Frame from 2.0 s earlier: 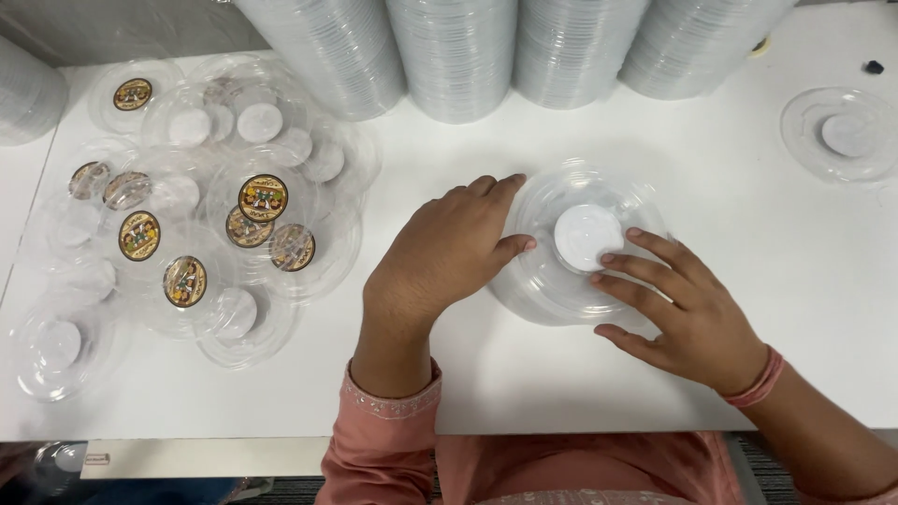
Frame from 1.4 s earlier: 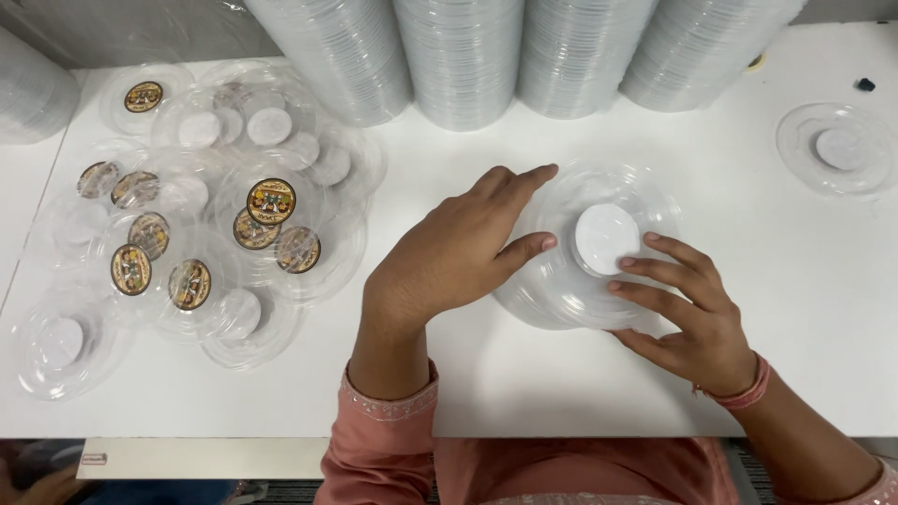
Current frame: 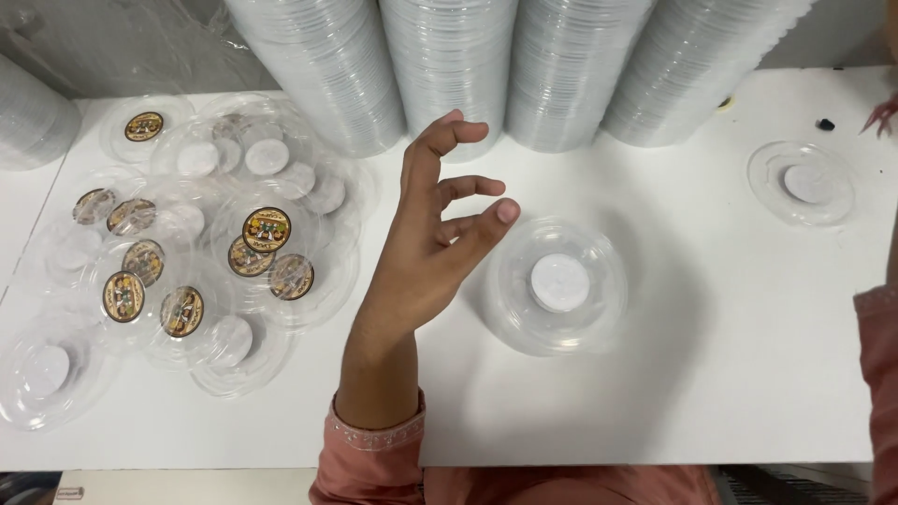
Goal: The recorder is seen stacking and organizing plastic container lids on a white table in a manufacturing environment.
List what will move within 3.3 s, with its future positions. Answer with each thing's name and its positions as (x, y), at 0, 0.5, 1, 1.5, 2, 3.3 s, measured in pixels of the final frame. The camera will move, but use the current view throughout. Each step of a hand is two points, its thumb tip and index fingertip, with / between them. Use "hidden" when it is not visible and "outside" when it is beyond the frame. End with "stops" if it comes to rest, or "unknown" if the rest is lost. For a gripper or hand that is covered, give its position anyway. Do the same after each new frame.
stack of clear plastic lids: (558, 283) (558, 283) (558, 283) (558, 283) (558, 283) (584, 266)
left hand: (514, 208)/(468, 121) (495, 206)/(462, 131) (503, 206)/(439, 110) (507, 213)/(438, 108) (507, 209)/(437, 97) (491, 206)/(420, 114)

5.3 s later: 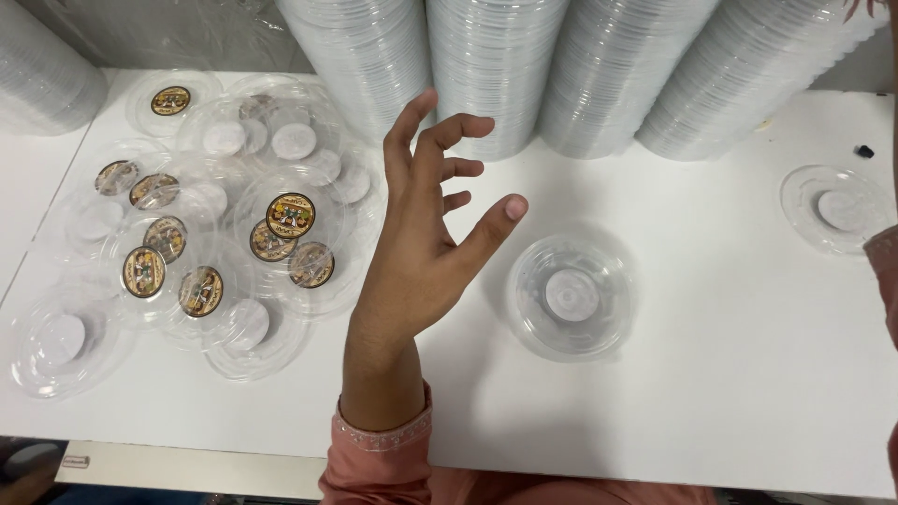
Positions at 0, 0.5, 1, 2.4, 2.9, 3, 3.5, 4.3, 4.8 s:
short stack of clear plastic lids: (571, 295) (571, 295) (571, 295) (634, 245) (623, 242) (625, 243) (623, 242) (656, 231) (611, 254)
thin bunch of clear lids: hidden hidden hidden hidden hidden hidden hidden (567, 229) (462, 114)
left hand: (526, 205)/(471, 110) (528, 206)/(479, 115) (512, 196)/(444, 96) (640, 292)/(580, 152) (627, 307)/(592, 156) (625, 307)/(595, 156) (628, 309)/(602, 146) (545, 238)/(571, 184) (392, 163)/(377, 83)

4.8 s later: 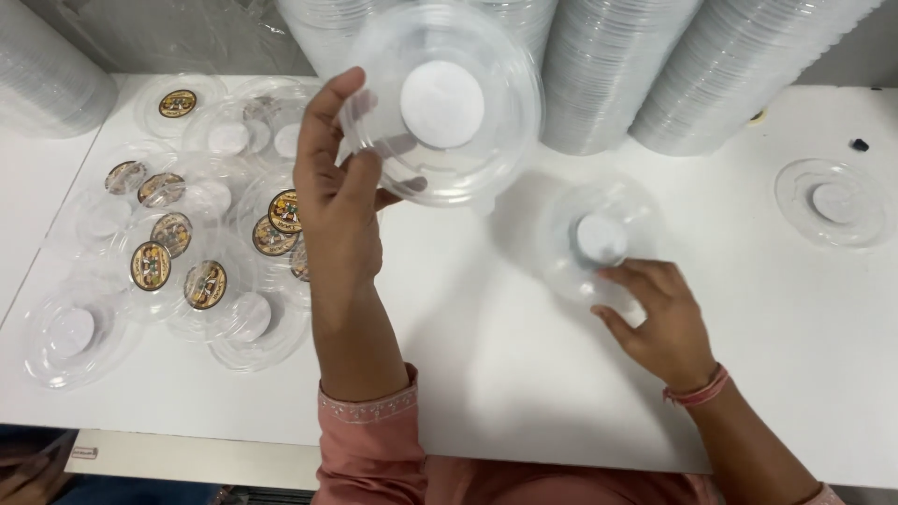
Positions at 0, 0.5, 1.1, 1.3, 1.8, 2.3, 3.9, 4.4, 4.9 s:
short stack of clear plastic lids: (599, 241) (566, 262) (556, 254) stops
thin bunch of clear lids: (442, 104) (461, 185) (385, 190) (388, 179) (390, 140) (341, 129) hidden hidden hidden
left hand: (376, 153)/(358, 75) (394, 187)/(418, 128) (325, 176)/(344, 138) (322, 179)/(343, 134) (328, 162)/(338, 106) (286, 179)/(270, 119) (326, 146)/(270, 86) (335, 140)/(280, 83) (342, 137)/(287, 75)
right hand: (595, 310)/(604, 273) (544, 328)/(548, 259) (503, 115)/(500, 39) (489, 137)/(488, 58) (469, 204)/(469, 122) (466, 88)/outside unknown

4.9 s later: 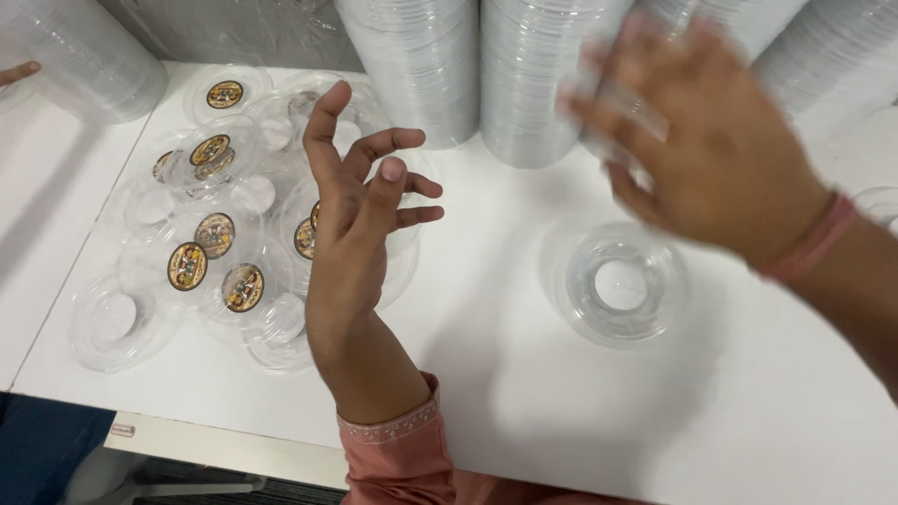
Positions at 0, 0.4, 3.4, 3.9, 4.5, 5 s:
left hand: (390, 156)/(338, 89) (396, 150)/(337, 80) (421, 181)/(376, 110) (433, 182)/(382, 103) (390, 163)/(338, 102) (425, 171)/(373, 111)
right hand: (600, 225)/(577, 160) (628, 362)/(617, 310) unknown

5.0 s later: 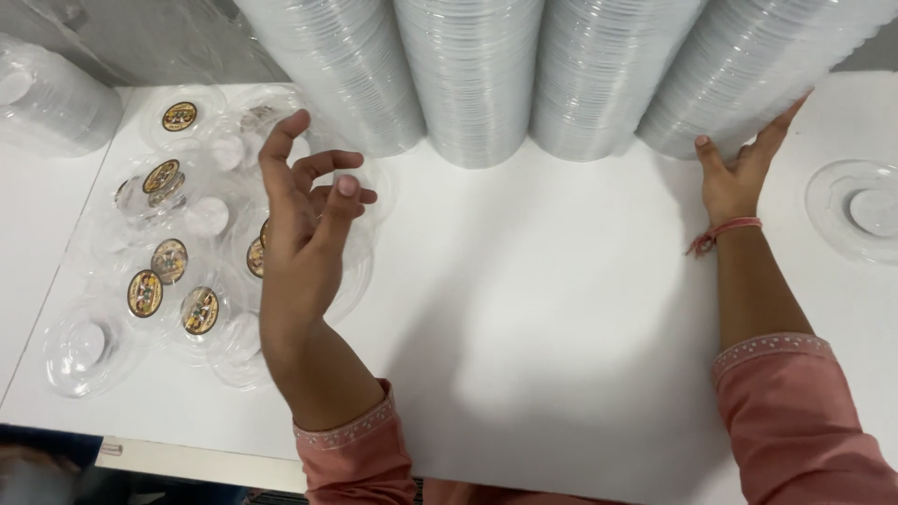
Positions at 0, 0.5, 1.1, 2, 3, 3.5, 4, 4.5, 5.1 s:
clear lid with round sticker: (266, 229) (266, 229) (368, 265) (666, 190) (561, 248) (576, 231) (581, 222) (522, 277) (544, 233)
clear lid with round sticker: (264, 255) (264, 255) (347, 194) (401, 176) stops
clear lid with round sticker: hidden (296, 281) (365, 220) (434, 192) stops
clear lid with round sticker: (199, 310) (199, 310) (302, 266) (318, 249) stops
plain clear plastic lid: hidden hidden hidden (454, 244) (467, 237) (560, 238) (551, 243) stops
left hand: (349, 176)/(301, 120) (276, 293)/(233, 275) (414, 337)/(379, 299) (516, 253)/(495, 208) (499, 267)/(495, 263) (536, 288)/(540, 287) (524, 266)/(490, 209) (491, 236)/(499, 210) (504, 245)/(490, 205)
right hand: (698, 148)/(806, 101) (696, 154)/(696, 161) (662, 199)/(705, 174) (662, 213)/(668, 195) (623, 280)/(595, 267) (659, 235)/(639, 186) (602, 245)/(643, 191) (593, 246)/(586, 211) (594, 235)/(590, 214)

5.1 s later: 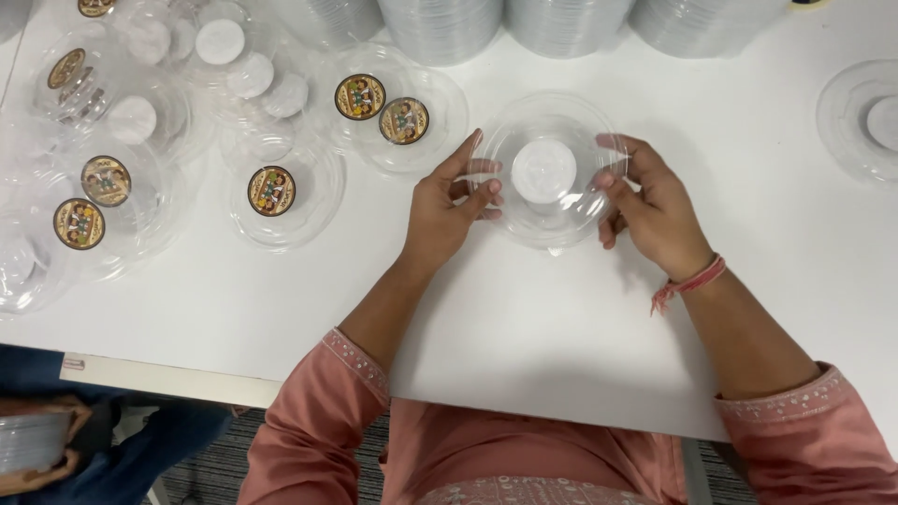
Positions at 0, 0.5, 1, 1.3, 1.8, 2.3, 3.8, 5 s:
clear lid with round sticker: (544, 170) (551, 179) (547, 183) (551, 186) (538, 184) (545, 184) (541, 210) (542, 222)
clear lid with round sticker: (359, 97) (359, 97) (359, 97) (359, 97) (359, 97) (359, 97) (359, 97) (533, 121)
left hand: (496, 184)/(479, 132) (507, 182)/(487, 147) (493, 178)/(490, 140) (505, 186)/(495, 142) (498, 181)/(469, 133) (519, 196)/(495, 143) (377, 173)/(370, 137) (477, 181)/(478, 169)
right hand: (605, 172)/(601, 144) (610, 159)/(607, 146) (595, 178)/(604, 149) (591, 177)/(601, 146) (581, 189)/(599, 148) (594, 183)/(618, 128) (579, 203)/(591, 160) (623, 177)/(618, 144)

